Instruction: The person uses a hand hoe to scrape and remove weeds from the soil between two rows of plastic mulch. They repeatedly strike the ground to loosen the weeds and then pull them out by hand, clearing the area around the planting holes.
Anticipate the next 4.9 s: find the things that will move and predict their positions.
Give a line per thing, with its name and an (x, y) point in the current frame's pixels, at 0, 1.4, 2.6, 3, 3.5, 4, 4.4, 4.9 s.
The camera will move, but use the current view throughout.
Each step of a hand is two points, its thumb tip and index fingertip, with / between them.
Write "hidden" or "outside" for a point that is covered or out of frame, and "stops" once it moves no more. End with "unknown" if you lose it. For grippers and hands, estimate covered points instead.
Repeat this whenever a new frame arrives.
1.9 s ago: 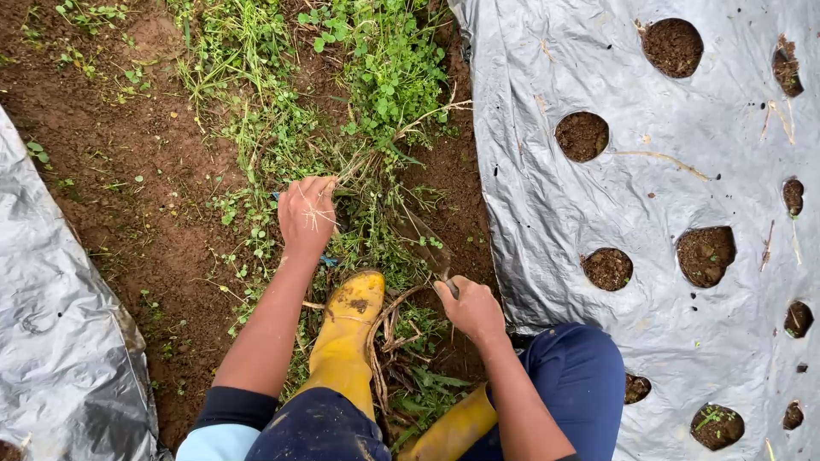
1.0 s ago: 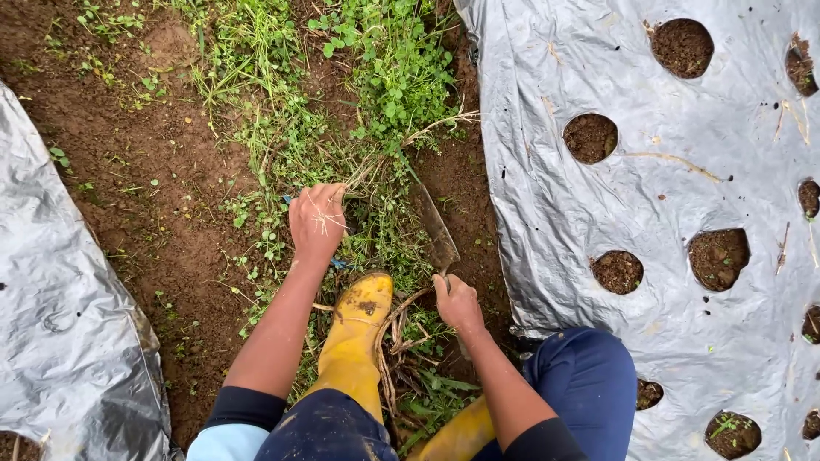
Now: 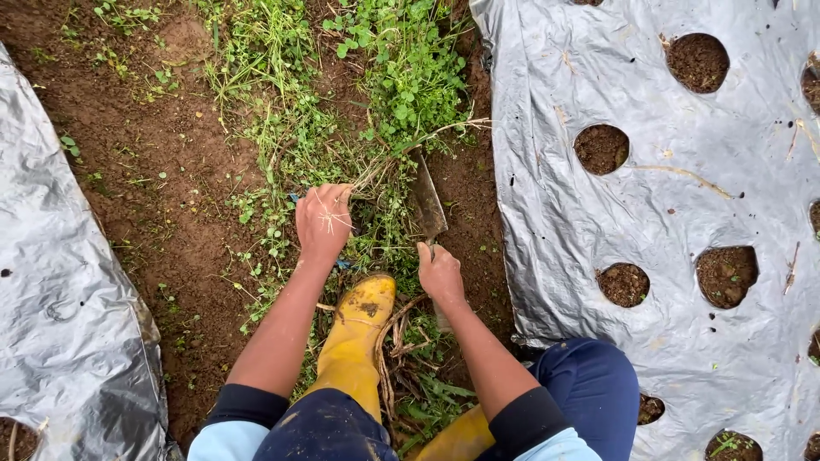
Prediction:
cleaver-like hand hoe with wooden handle: (432, 220) (431, 234) (426, 265) (424, 247) (435, 229) (450, 230) (454, 217) (477, 197)
bunch of dry grass stalks: (374, 173) (201, 217) (222, 298) (234, 290) (249, 280) (262, 271) stops
left hand: (347, 191)/(349, 193) (176, 224)/(179, 217) (292, 233)/(255, 213) (297, 249)/(267, 232) (292, 243)/(263, 224) (212, 234)/(192, 216) (73, 259)/(58, 242) (49, 257)/(36, 233)
right hand: (425, 241)/(425, 261) (422, 261)/(426, 280) (421, 302)/(434, 313) (421, 283)/(433, 297) (427, 254)/(430, 275) (440, 253)/(439, 276) (445, 239)/(446, 266) (463, 220)/(465, 246)

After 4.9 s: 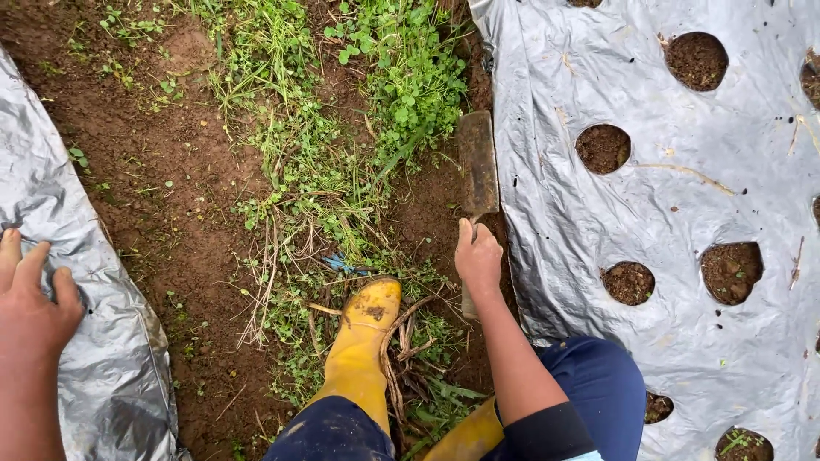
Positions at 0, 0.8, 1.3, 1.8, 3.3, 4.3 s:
cleaver-like hand hoe with wooden handle: (479, 197) (464, 167) (463, 167) (473, 177) (448, 183) (437, 195)
left hand: (57, 268)/(44, 244) (75, 267)/(54, 243) (75, 263)/(53, 241) unknown
right hand: (466, 220)/(468, 246) (447, 193)/(446, 213) (446, 196)/(445, 215) (456, 207)/(456, 226) (441, 204)/(437, 223) (428, 212)/(427, 229)

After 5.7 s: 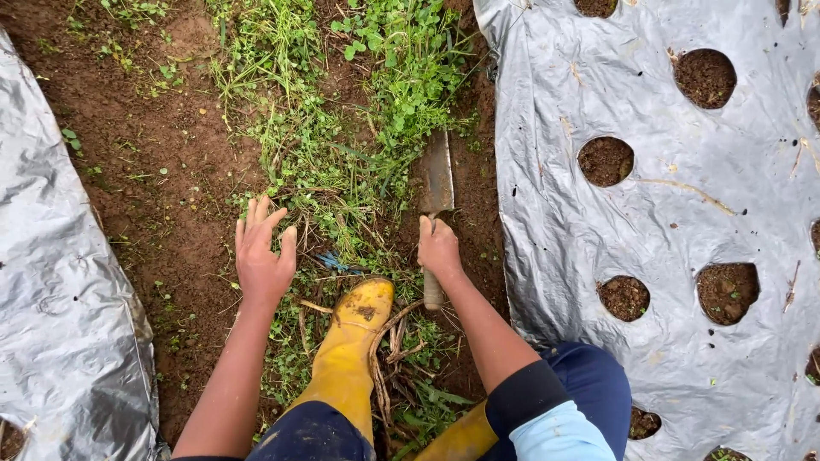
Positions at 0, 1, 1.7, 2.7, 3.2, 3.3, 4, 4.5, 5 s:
cleaver-like hand hoe with wooden handle: (437, 197) (454, 209) (433, 225) (436, 186) (431, 191) (439, 191) (429, 219) (374, 251) (411, 240)
left hand: (292, 228)/(286, 212) (272, 233)/(269, 219) (275, 230)/(271, 215) (292, 236)/(279, 217) (294, 240)/(279, 219) (292, 240)/(278, 219) (279, 234)/(269, 216) (235, 227)/(217, 203) (253, 231)/(238, 211)
right hand: (426, 217)/(422, 237) (441, 236)/(444, 251) (431, 246)/(433, 261) (424, 207)/(423, 227) (418, 213)/(422, 231) (432, 212)/(432, 231) (415, 242)/(420, 259) (375, 278)/(392, 288) (408, 269)/(417, 278)

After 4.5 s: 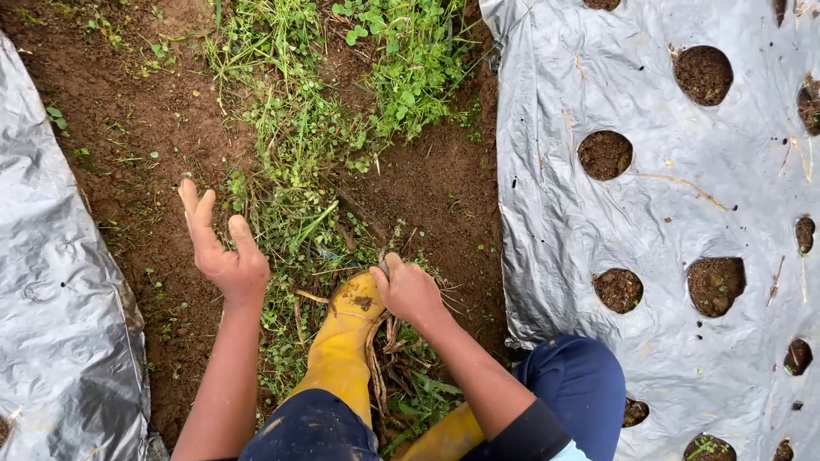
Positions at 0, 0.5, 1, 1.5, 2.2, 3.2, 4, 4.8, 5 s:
cleaver-like hand hoe with wooden handle: (374, 241) (410, 230) (452, 206) (474, 169) (469, 136) (481, 164) (445, 155) (447, 117) (436, 144)
clump of leafy green weeds: (415, 83) (415, 83) (415, 83) (415, 83) (415, 83) (415, 83) (415, 83) (403, 82) (390, 94)
left hand: (235, 213)/(216, 188) (253, 217)/(238, 197) (252, 220)/(234, 200) (304, 217)/(277, 187) (316, 206)/(285, 172) (319, 210)/(290, 175) stops
right hand: (375, 268)/(392, 278) (406, 260)/(415, 269) (433, 234)/(437, 248) (464, 191)/(459, 204) (455, 158)/(453, 177) (461, 191)/(462, 207) (432, 178)/(431, 195) (434, 144)/(434, 162) (426, 169)/(429, 185)

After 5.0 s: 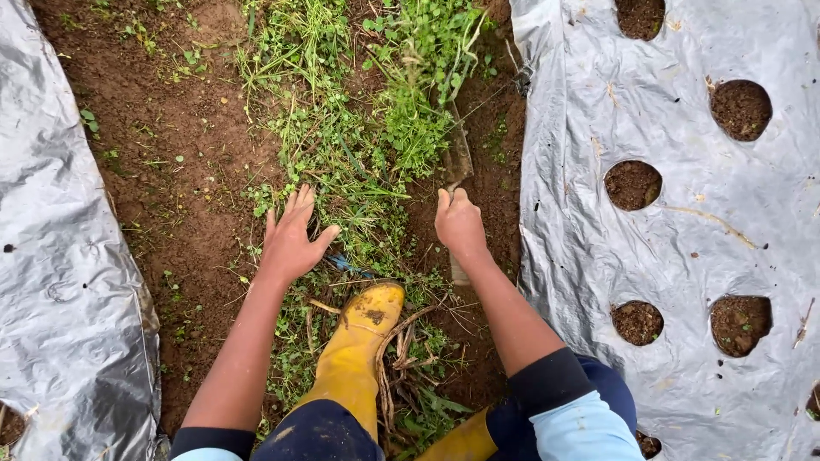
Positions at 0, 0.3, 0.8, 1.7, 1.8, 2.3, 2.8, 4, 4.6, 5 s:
cleaver-like hand hoe with wooden handle: (457, 166) (472, 147) (459, 147) (473, 165) (475, 150) (472, 172) (465, 164) (468, 161) (385, 209) (376, 223)
clump of leafy green weeds: (416, 119) (428, 119) (419, 122) (395, 144) (395, 152) (395, 152) (395, 152) (395, 152) (355, 176) (327, 237)
left hand: (339, 228)/(314, 194) (340, 229)/(314, 197) (339, 228)/(313, 197) (330, 230)/(304, 195) (326, 232)/(298, 199) (318, 231)/(290, 198) (313, 233)/(284, 201) (323, 235)/(296, 202) (307, 226)/(275, 192) (286, 238)/(253, 202)
right hand: (447, 191)/(448, 206) (454, 176)/(450, 193) (443, 175)/(438, 194) (461, 189)/(458, 204) (454, 176)/(451, 192) (452, 197)/(451, 212) (446, 190)/(443, 209) (446, 186)/(440, 205) (387, 228)/(396, 236) (378, 266)/(394, 266)

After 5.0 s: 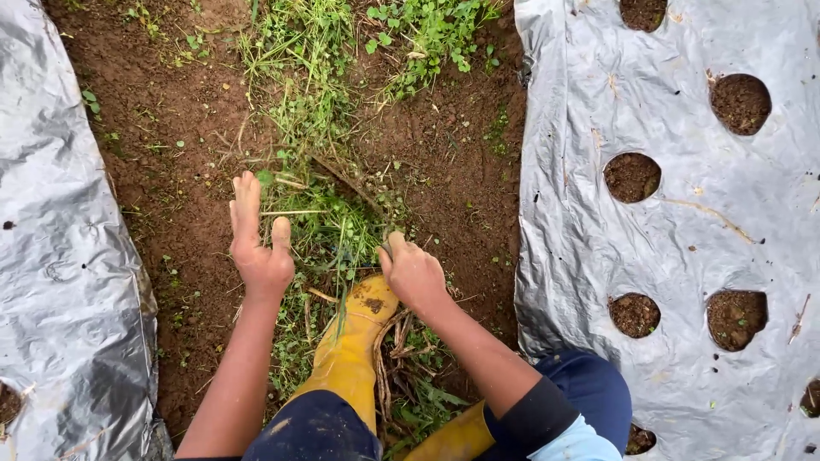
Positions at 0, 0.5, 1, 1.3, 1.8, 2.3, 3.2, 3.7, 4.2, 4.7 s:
cleaver-like hand hoe with wooden handle: (375, 211) (426, 217) (370, 220) (358, 232) (495, 241) (458, 243) (458, 217) (438, 218) (415, 231) (435, 206)
clump of leafy green weeds: (327, 224) (355, 188) (308, 178) (294, 196) (295, 212) stops
left hand: (285, 220)/(253, 183) (377, 245)/(353, 187) (341, 252)/(304, 198) (332, 237)/(295, 184) (314, 251)/(290, 213) (281, 259)/(251, 219) (139, 310)/(98, 273) (101, 345)/(58, 305) (96, 341)/(62, 299) (101, 353)/(58, 312)
right hand: (377, 254)/(393, 254) (414, 247)/(420, 257) (369, 271)/(378, 278) (357, 279)/(368, 281) (473, 270)/(472, 277) (448, 268)/(449, 281) (448, 253)/(456, 270) (419, 255)/(421, 269) (394, 255)/(389, 252) (419, 241)/(417, 231)

